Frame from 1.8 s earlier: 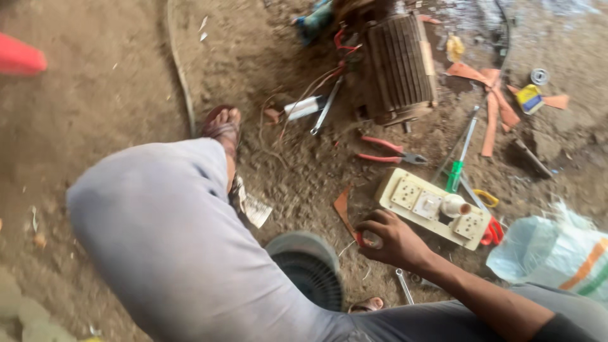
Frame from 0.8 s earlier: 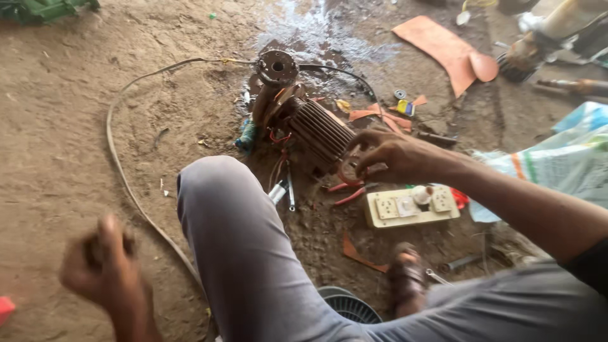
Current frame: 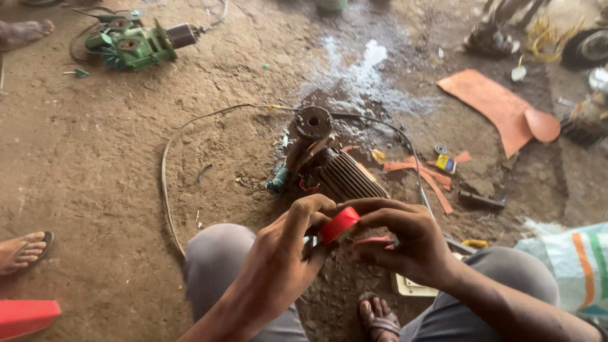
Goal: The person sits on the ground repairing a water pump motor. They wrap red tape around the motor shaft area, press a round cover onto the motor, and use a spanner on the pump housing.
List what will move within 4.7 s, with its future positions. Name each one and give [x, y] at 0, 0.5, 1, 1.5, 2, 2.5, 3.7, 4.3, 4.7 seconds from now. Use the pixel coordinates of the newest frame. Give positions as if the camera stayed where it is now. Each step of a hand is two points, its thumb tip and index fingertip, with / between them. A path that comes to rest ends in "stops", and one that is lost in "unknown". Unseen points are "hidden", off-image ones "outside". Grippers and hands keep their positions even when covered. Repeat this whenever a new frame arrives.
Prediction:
red tape roll: [339, 225] [376, 187] [378, 150] [367, 198] [337, 212] [333, 211] [320, 199] stops
red motor lead wires: [306, 186] [306, 186] [306, 186] [312, 190] [318, 195] stops
left hand: [331, 244]/[324, 206] [369, 182]/[371, 178] [308, 171]/[305, 166] [319, 191]/[316, 187] [323, 200]/[317, 198] [326, 199]/[326, 200] [315, 196]/[310, 184] [315, 194]/[314, 185] [317, 195]/[307, 191]
right hand: [356, 259]/[352, 229] [378, 214]/[375, 194] [382, 165]/[371, 155] [367, 205]/[363, 206] [334, 218]/[340, 213] [334, 221]/[340, 216] [322, 205]/[325, 201] [327, 207]/[328, 200] [326, 210]/[328, 204]

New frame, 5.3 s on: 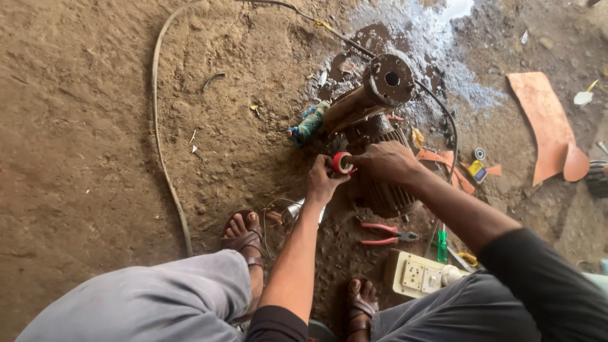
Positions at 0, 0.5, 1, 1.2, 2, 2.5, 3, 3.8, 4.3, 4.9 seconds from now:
red tape roll: [343, 163] [355, 162] [346, 166] [348, 155] [360, 159] [344, 157] [357, 166] [357, 155] stops
left hand: [349, 176]/[333, 165] [342, 166]/[343, 158] [347, 167]/[349, 161] [348, 171]/[347, 164] [346, 161]/[347, 157] [350, 164]/[350, 158] [348, 160]/[348, 156] [351, 162]/[349, 159] [354, 165]/[357, 163] [352, 161]/[356, 159]
right hand: [364, 166]/[347, 159] [351, 172]/[351, 163] [356, 186]/[349, 165] [363, 167]/[355, 155] [359, 169]/[359, 159] [349, 170]/[346, 151] [360, 174]/[360, 167] [363, 165]/[360, 160] [356, 175]/[356, 158] [361, 178]/[361, 153]

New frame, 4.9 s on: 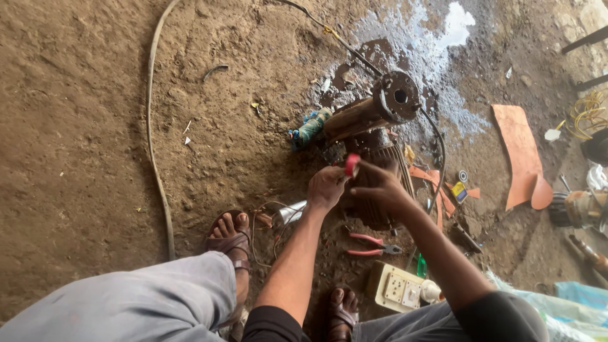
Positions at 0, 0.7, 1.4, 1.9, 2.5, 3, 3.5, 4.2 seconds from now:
red tape roll: [352, 165] [353, 182] [353, 172] [351, 182] [353, 173] [349, 157] [343, 153] [355, 172]
left hand: [347, 174]/[350, 172] [345, 175]/[348, 169] [343, 171]/[342, 165] [349, 171]/[351, 167] [346, 167]/[347, 166] [343, 170]/[342, 165] stops
right hand: [355, 192]/[357, 168] [352, 193]/[353, 185] [353, 182]/[352, 173] [353, 199]/[352, 182] [359, 174]/[361, 177] [352, 172]/[351, 163] [345, 171]/[349, 152] [352, 183]/[354, 175]

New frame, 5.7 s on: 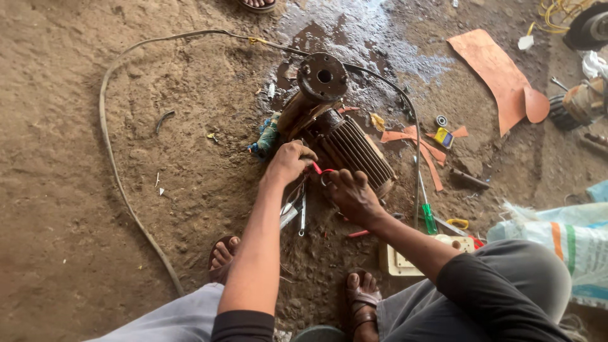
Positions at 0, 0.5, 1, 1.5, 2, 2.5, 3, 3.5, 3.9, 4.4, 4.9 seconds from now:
red tape roll: [328, 178] [324, 176] [319, 172] [313, 168] [315, 161] [316, 161] [318, 162] [306, 150] [308, 156] [313, 158] [322, 167]
left hand: [312, 162]/[314, 157] [320, 168]/[318, 162] [321, 166]/[321, 160] [318, 155]/[308, 138] [317, 148]/[300, 137] [322, 151]/[306, 135] [325, 134]/[310, 135] [299, 140]/[297, 139] [312, 169]/[305, 163] [311, 166]/[310, 161] [315, 162]/[315, 159]
right hand: [341, 193]/[329, 188] [343, 194]/[329, 188] [324, 195]/[306, 184] [318, 196]/[310, 180] [320, 189]/[311, 173] [305, 187]/[301, 177] [310, 177]/[310, 165] [309, 165]/[308, 153] [311, 170]/[310, 158] [319, 168]/[318, 160] [324, 180]/[327, 171]

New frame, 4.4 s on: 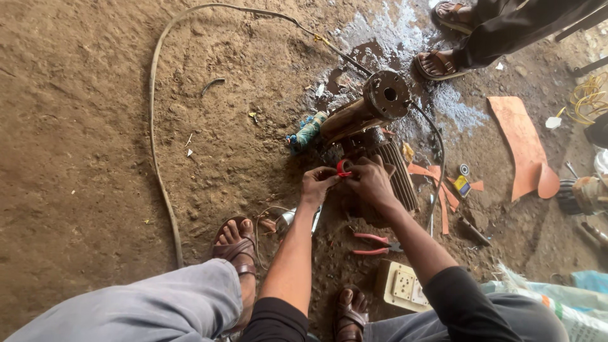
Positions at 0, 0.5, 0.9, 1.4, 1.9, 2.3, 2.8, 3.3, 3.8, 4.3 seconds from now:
red tape roll: [344, 169] [350, 180] [349, 166] [348, 178] [345, 162] [356, 176] [346, 161] [354, 164] [341, 165] [354, 170]
right hand: [348, 181]/[348, 173] [348, 194]/[352, 186] [358, 182]/[350, 170] [350, 187]/[350, 180] [357, 181]/[346, 163] [352, 189]/[354, 179] [356, 178]/[351, 161] [352, 174]/[351, 165] [349, 185]/[348, 162] [349, 175]/[351, 167]

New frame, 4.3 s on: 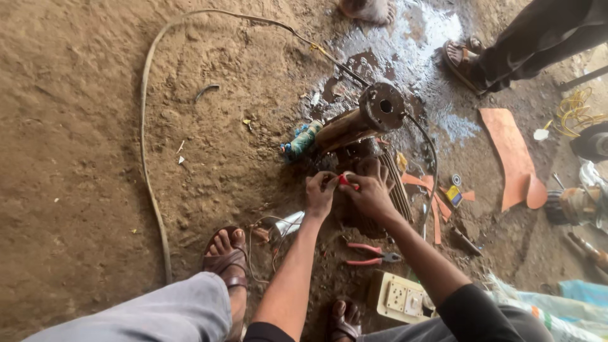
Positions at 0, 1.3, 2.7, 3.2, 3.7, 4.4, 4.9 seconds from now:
red tape roll: [348, 181] [340, 167] hidden hidden hidden [392, 264] [389, 269]
red motor lead wires: [337, 178] [337, 176] hidden hidden hidden [368, 190] [368, 190]
left hand: [338, 180]/[336, 177] [335, 180]/[333, 176] [344, 196]/[351, 191] [341, 179]/[334, 175] [363, 157]/[352, 150] [369, 127]/[363, 120] [393, 137]/[374, 126]
right hand: [343, 186]/[345, 177] [340, 179]/[338, 168] [356, 188]/[356, 209] [393, 264]/[389, 260] [388, 285]/[386, 278] [391, 274]/[383, 263] [387, 280]/[379, 268]

